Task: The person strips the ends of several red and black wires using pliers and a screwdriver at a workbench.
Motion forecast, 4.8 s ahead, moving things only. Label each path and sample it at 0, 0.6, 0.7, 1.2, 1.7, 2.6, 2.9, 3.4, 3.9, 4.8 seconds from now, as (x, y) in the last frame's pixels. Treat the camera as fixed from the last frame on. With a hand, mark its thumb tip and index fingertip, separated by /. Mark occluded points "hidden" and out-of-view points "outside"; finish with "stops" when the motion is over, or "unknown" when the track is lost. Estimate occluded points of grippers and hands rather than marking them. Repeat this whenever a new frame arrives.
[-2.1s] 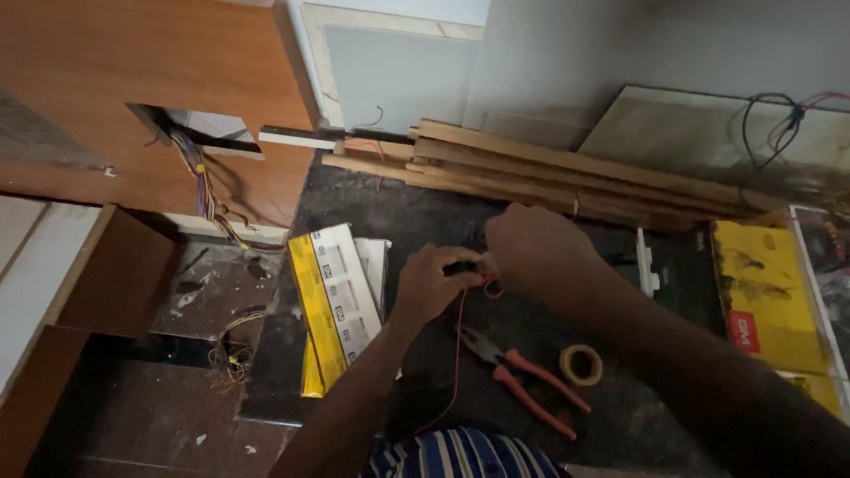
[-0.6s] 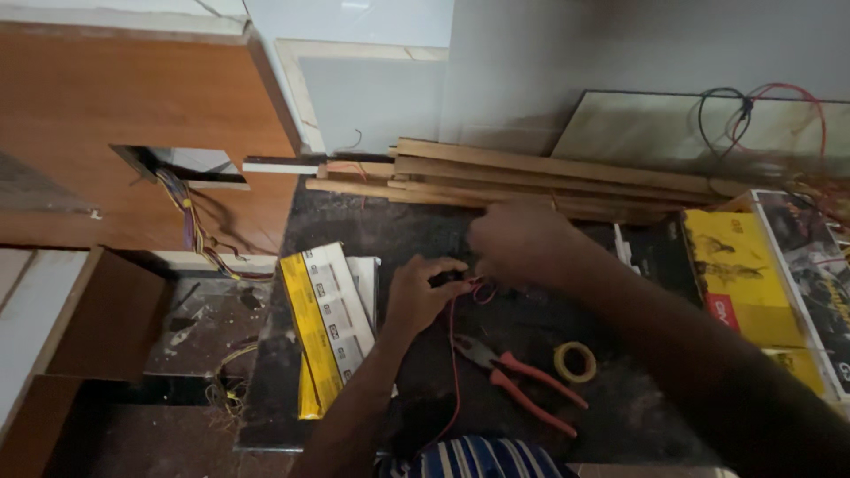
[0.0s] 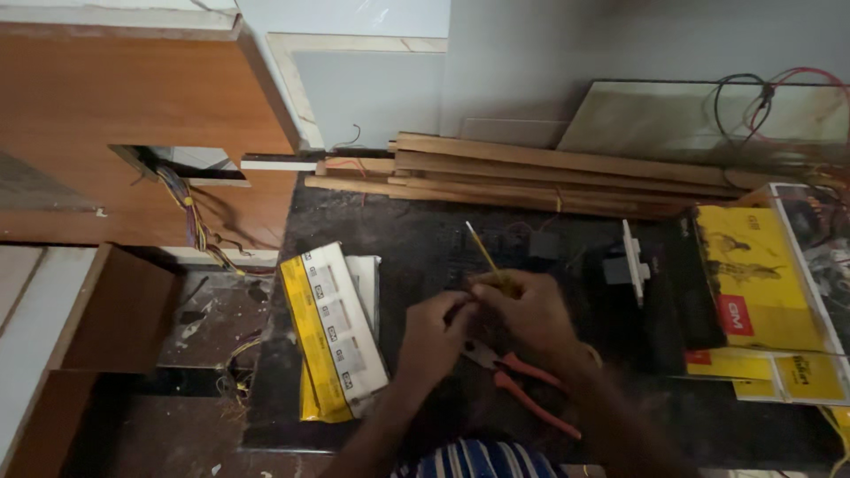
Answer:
yellow screwdriver: (491, 266) (478, 260) (478, 265) (484, 262) (486, 277) (480, 277) (480, 271) (480, 271) (484, 268) (472, 266)
long red wire: (486, 350) (526, 364) (530, 365) (533, 361) (543, 359) (534, 355) (533, 345) (533, 346) (541, 345) (547, 347)
left hand: (472, 306)/(471, 297) (463, 280)/(459, 256) (469, 280)/(474, 267) (479, 280)/(469, 280) (481, 304)/(484, 276) (476, 303)/(470, 279) (475, 302)/(470, 278) (475, 305)/(470, 280) (475, 304)/(470, 281) (507, 297)/(479, 275)
right hand: (476, 290)/(474, 279) (479, 287)/(477, 281) (486, 287)/(486, 283) (488, 283)/(490, 272) (501, 295)/(511, 291) (501, 297)/(511, 294) (504, 293)/(514, 295) (503, 290)/(509, 283) (500, 290)/(508, 291) (491, 289)/(502, 278)

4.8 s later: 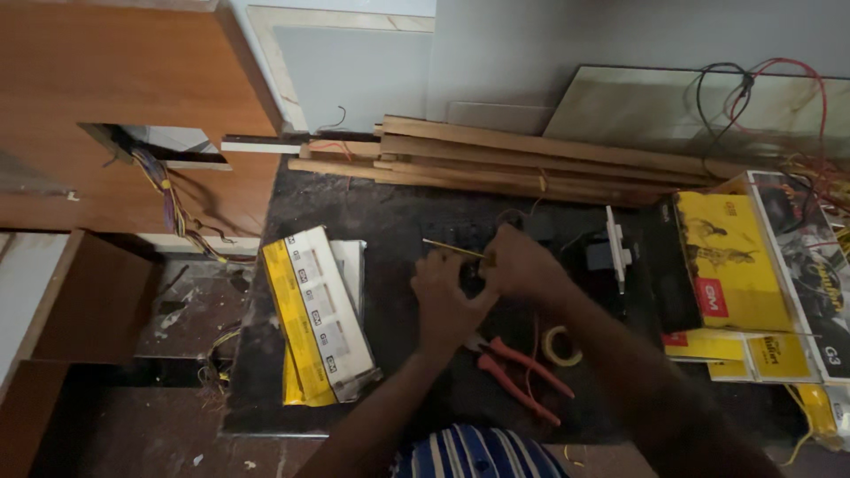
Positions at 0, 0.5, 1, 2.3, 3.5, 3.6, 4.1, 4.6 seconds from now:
yellow screwdriver: (462, 251) (484, 232) (521, 260) (503, 257) hidden hidden hidden hidden
long red wire: (535, 332) (509, 315) (500, 319) (496, 322) (496, 320) (494, 323) (492, 327) (491, 334)
right hand: (481, 274)/(491, 264) (493, 255)/(494, 242) (522, 273)/(523, 247) (506, 269)/(510, 253) (477, 271)/(473, 256) (500, 272)/(516, 264) (488, 280)/(510, 251) (492, 288)/(490, 258)

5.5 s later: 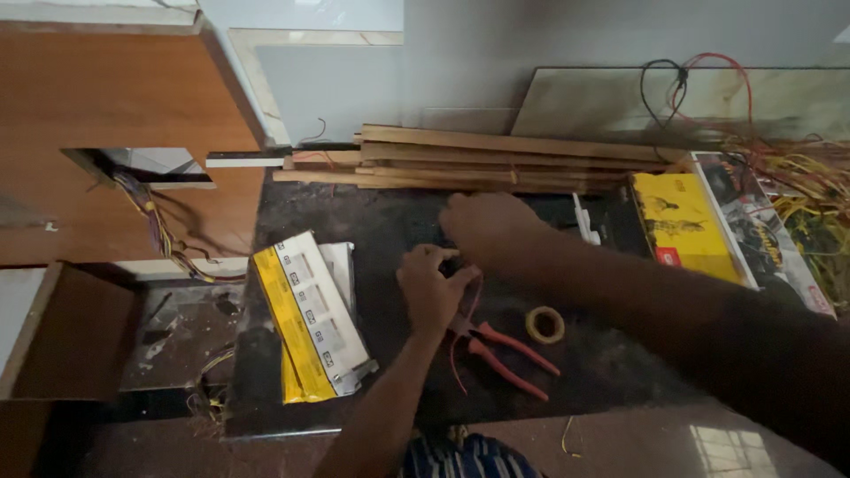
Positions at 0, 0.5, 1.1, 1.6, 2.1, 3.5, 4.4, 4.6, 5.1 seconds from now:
long red wire: (470, 312) (470, 312) (464, 312) (460, 320) (460, 319) (459, 322) (464, 325) (466, 328) (443, 325)
left hand: (475, 271)/(454, 255) (467, 270)/(452, 256) (463, 268)/(444, 254) (457, 267)/(440, 252) (459, 267)/(440, 255) (453, 266)/(438, 253) (450, 266)/(439, 256) (442, 269)/(434, 261) (444, 286)/(451, 295)
right hand: (460, 257)/(450, 230) (461, 262)/(477, 253) (450, 257)/(468, 241) (455, 257)/(462, 255) (462, 258)/(470, 257) (456, 264)/(464, 256) (454, 270)/(455, 274) (441, 263)/(455, 263) (522, 303)/(528, 292)

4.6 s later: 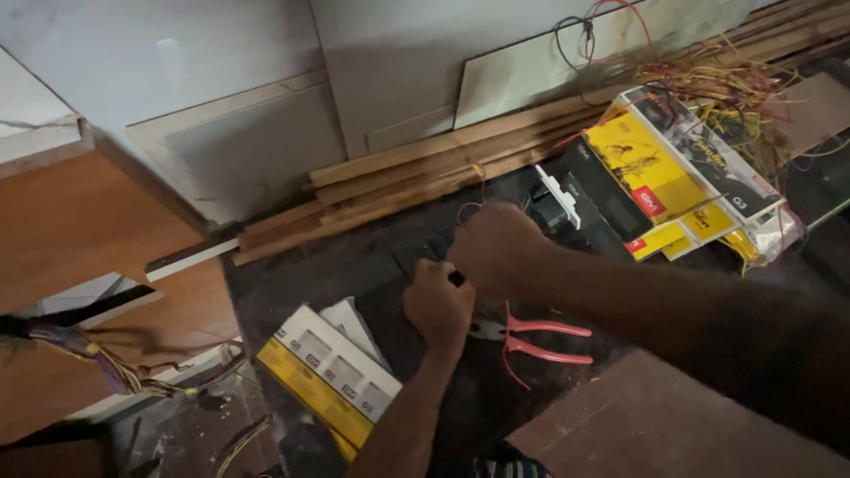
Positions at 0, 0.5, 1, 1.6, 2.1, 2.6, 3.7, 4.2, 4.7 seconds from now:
red-handled pliers: (525, 336) (525, 336) (525, 336) (530, 323) (529, 340) (498, 332) (470, 347) (462, 334) (465, 340)
yellow screwdriver: hidden (537, 272) (570, 275) stops
yellow tape roll: (559, 295) (559, 295) (559, 295) (559, 295) (564, 296) (572, 313) stops
long red wire: (507, 321) (497, 330) (477, 284) (450, 279) stops
left hand: (460, 277)/(449, 273) (482, 294)/(488, 299) (475, 304)/(459, 326) (441, 279)/(437, 277) (435, 282)/(429, 280) (416, 276)/(427, 274) (427, 275)/(424, 277) (431, 279)/(426, 278) (437, 284)/(429, 280)
right hand: (476, 275)/(488, 269) (548, 277)/(546, 264) (493, 294)/(487, 270) (505, 320)/(505, 303) (532, 359)/(537, 327) (496, 352)/(486, 330) (463, 368)/(456, 382) (453, 345)/(442, 350) (452, 350)/(447, 369)

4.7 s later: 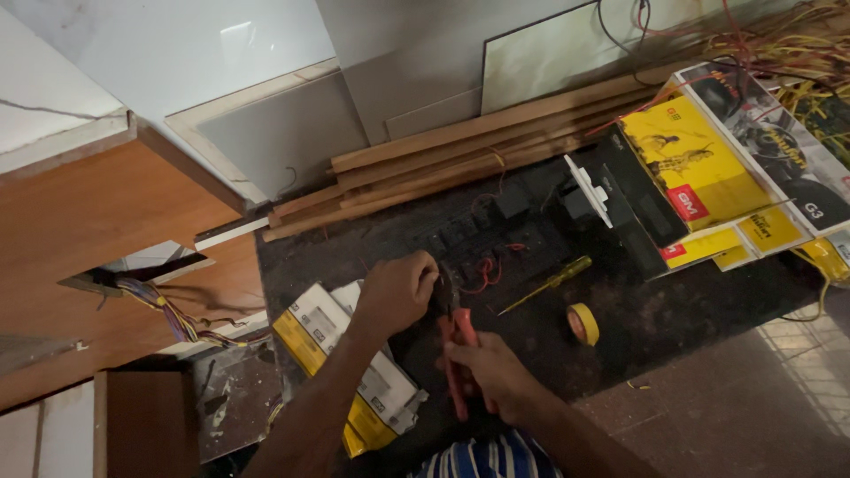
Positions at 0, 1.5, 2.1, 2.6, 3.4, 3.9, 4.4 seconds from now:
red-handled pliers: (457, 333) (470, 340) (468, 340) (477, 339) (547, 303) (527, 315) (517, 312)
long red wire: (444, 274) (450, 278) (455, 277) (455, 280) (486, 291) (484, 265) (486, 269)
left hand: (435, 275)/(430, 271) (442, 284)/(438, 282) (450, 277)/(445, 275) (444, 280)/(442, 278) (481, 317)/(478, 314) (477, 261)/(485, 266) (483, 270)/(483, 278)
right hand: (447, 342)/(443, 359) (455, 337)/(450, 356) (463, 334)/(444, 359) (466, 339)/(459, 362) (531, 325)/(518, 293) (507, 342)/(505, 343) (511, 329)/(516, 332)

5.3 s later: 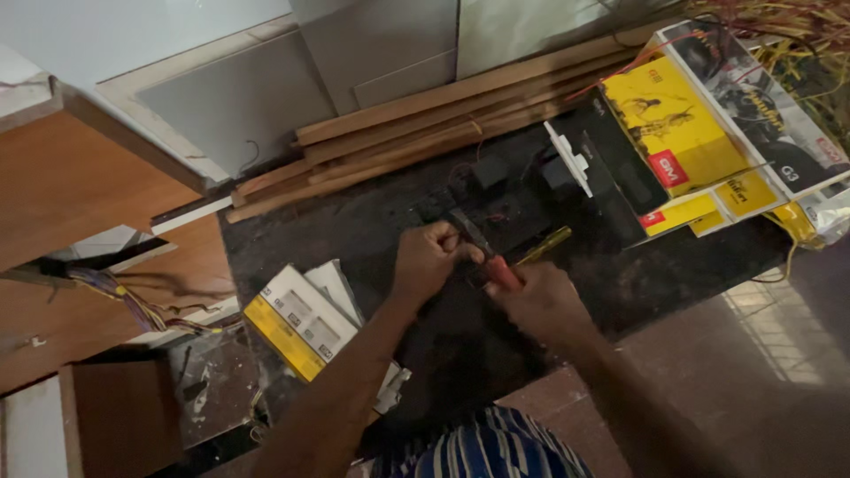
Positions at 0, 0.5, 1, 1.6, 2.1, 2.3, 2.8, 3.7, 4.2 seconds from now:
red-handled pliers: (495, 268) (498, 271) (489, 288) (488, 291) (484, 284) (477, 277) (481, 273) (473, 319) (473, 319)
long red wire: (465, 242) (461, 236) (446, 239) (448, 253) (442, 255) (443, 249) (437, 244) (415, 239) (434, 238)
left hand: (483, 253)/(441, 252) (451, 243)/(437, 216) (436, 244)/(432, 237) (444, 270)/(441, 267) (475, 279)/(432, 281) (466, 265)/(423, 274) (411, 238)/(405, 256) (406, 236)/(415, 234) (422, 233)/(434, 234)
right hand: (494, 290)/(512, 300) (486, 308)/(483, 294) (489, 324)/(488, 313) (495, 315)/(492, 292) (488, 307)/(493, 296) (476, 298)/(482, 289) (472, 286)/(480, 272) (427, 249)/(435, 226) (459, 248)/(464, 238)

